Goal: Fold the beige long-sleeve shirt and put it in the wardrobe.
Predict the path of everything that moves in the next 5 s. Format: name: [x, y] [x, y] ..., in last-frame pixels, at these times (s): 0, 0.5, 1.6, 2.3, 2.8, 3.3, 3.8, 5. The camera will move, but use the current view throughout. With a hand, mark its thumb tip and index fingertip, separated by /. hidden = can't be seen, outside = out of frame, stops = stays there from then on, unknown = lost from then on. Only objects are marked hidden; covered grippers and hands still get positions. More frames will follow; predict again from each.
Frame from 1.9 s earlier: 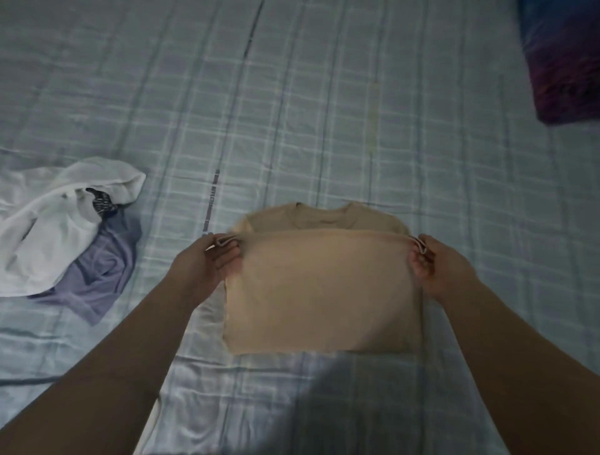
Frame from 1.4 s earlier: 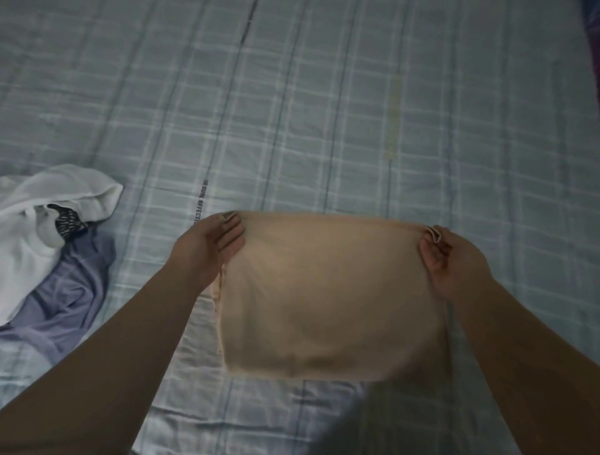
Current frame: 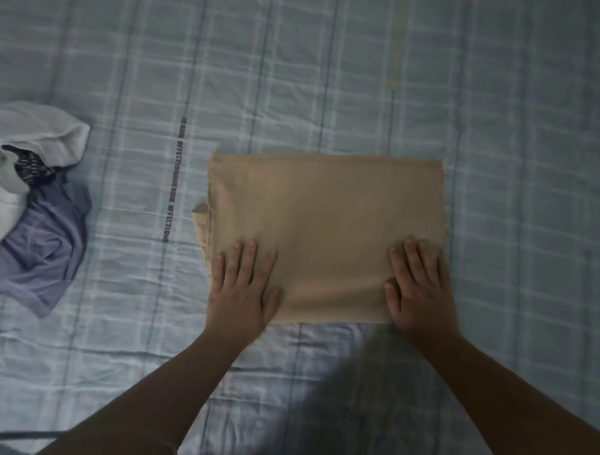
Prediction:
beige long-sleeve shirt: [326, 238] [327, 240] [342, 231] [303, 250] [260, 240] [252, 239] [266, 233] [264, 299]
left hand: [274, 285]/[268, 250] [274, 286]/[270, 249] [439, 212]/[439, 175] [327, 191]/[332, 141] [215, 204]/[216, 166] [238, 272]/[245, 237] [258, 280]/[255, 245] [220, 385]/[234, 331]
right hand: [391, 280]/[398, 247] [389, 281]/[395, 247] [431, 293]/[439, 296] [323, 318]/[323, 286] [211, 336]/[208, 293] [281, 281]/[286, 253] [280, 275]/[289, 241] [314, 385]/[302, 337]

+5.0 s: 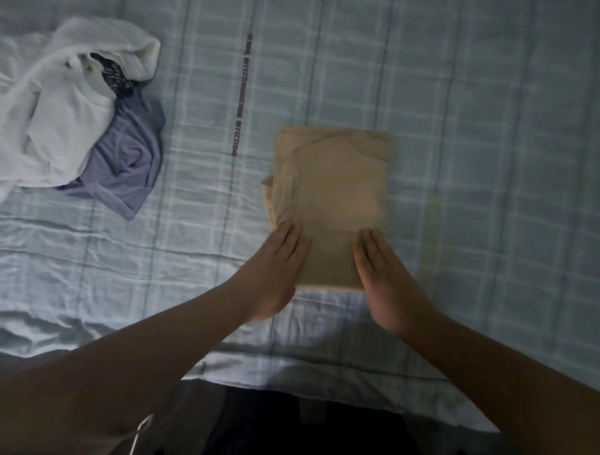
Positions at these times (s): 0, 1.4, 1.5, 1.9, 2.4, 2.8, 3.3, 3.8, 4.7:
beige long-sleeve shirt: [330, 206] [335, 193] [336, 194] [336, 194] [369, 188] [584, 195] hidden hidden hidden
left hand: [290, 280]/[303, 234] [294, 164]/[284, 172] [294, 165]/[276, 167] [303, 169]/[276, 188] [331, 151]/[326, 166] unknown
right hand: [377, 281]/[364, 244] [380, 153]/[388, 170] [382, 151]/[393, 167] [379, 172]/[388, 190] [445, 158]/[421, 179] unknown

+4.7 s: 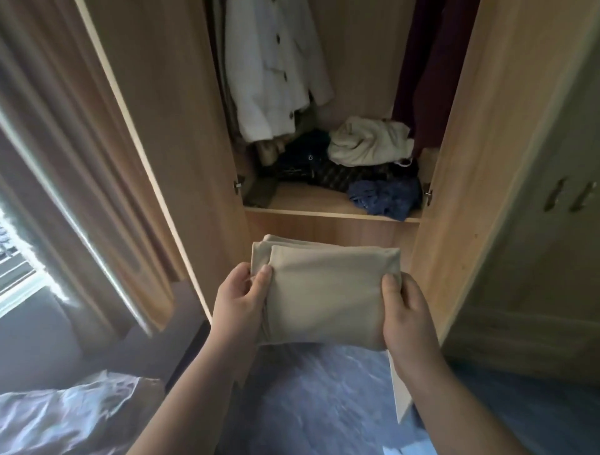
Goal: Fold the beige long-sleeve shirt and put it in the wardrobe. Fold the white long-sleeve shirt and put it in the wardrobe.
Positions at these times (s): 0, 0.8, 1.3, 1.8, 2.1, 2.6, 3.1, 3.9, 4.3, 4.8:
beige long-sleeve shirt: [326, 294] [321, 194] [327, 205] [325, 202] [327, 206] [333, 202] [333, 202] hidden hidden hidden
left hand: [267, 266]/[260, 290] [296, 176]/[296, 186] [311, 187]/[306, 197] [325, 195]/[324, 191] [324, 196]/[324, 194] [326, 196]/[328, 189] [394, 291]/[409, 282] outside outside outside
right hand: [389, 271]/[377, 275] [344, 180]/[343, 183] [344, 191]/[349, 198] [328, 195]/[331, 191] [329, 196]/[334, 192] [346, 198]/[353, 191] [410, 316]/[437, 312] outside outside outside

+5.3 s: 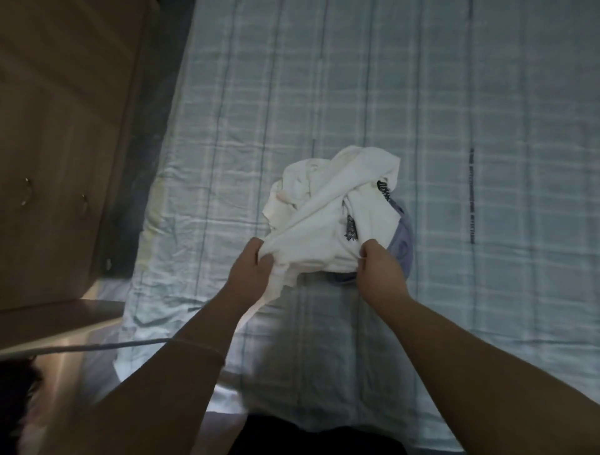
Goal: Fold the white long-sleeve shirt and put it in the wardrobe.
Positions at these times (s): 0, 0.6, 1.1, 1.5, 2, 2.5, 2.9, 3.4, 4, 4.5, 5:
white long-sleeve shirt: [326, 214] [310, 236] [315, 270] [415, 376] outside hidden hidden hidden hidden hidden hidden
left hand: [271, 255]/[269, 256] [201, 258]/[208, 259] [257, 262]/[260, 227] [465, 360]/[487, 334] outside unknown
right hand: [368, 262]/[364, 260] [366, 295]/[354, 298] [429, 355]/[427, 388] outside unknown

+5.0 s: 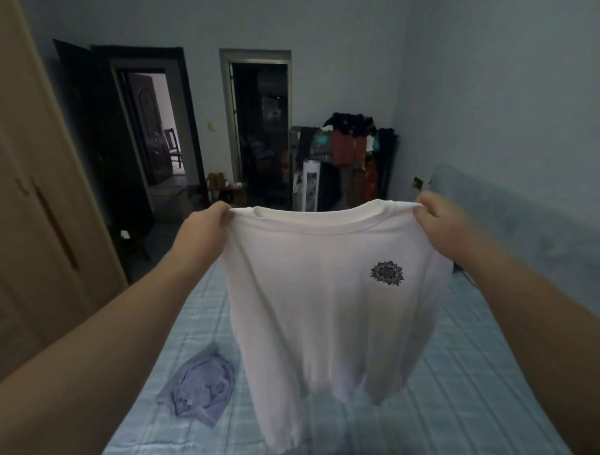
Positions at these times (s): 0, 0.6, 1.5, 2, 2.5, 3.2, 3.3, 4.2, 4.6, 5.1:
white long-sleeve shirt: [328, 300] [323, 349] [330, 365] [327, 374] [330, 391] stops
left hand: [222, 217]/[230, 213] [241, 249]/[244, 259] [287, 309]/[285, 312] [293, 327]/[292, 319] [306, 338]/[300, 327] [304, 435]/[302, 418] outside/[300, 438] outside outside outside/[214, 435]
right hand: [417, 206]/[422, 218] [412, 246]/[410, 248] [357, 309]/[359, 310] [350, 323]/[348, 317] [341, 336]/[344, 323] [355, 426]/[355, 410] [361, 449]/[360, 430] outside outside/[381, 449] [280, 413]/[270, 402]

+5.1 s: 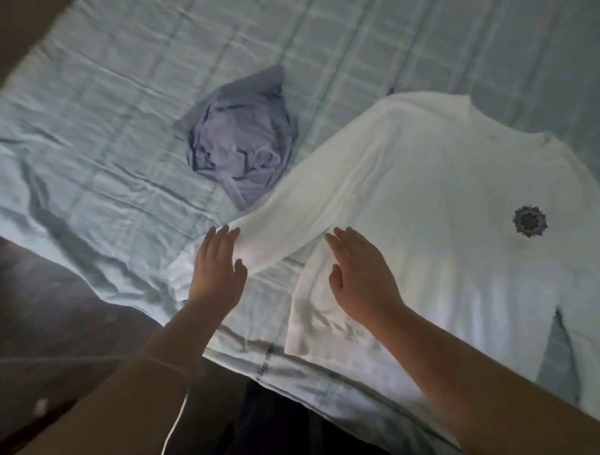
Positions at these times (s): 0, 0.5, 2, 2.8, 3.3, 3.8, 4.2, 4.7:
white long-sleeve shirt: [441, 253] [420, 234] [385, 201] [468, 248] [460, 250] [463, 257] [438, 252] [489, 251]
left hand: [236, 263]/[234, 232] [194, 267]/[194, 260] [183, 103]/[214, 113] [493, 191]/[490, 164] [494, 213]/[495, 186] [492, 215]/[498, 188] [583, 308]/outside outside
right hand: [338, 266]/[331, 236] [245, 250]/[240, 224] [237, 107]/[226, 117] [590, 188]/[578, 184] [585, 235]/outside [558, 246]/[569, 223] outside outside/[587, 450]

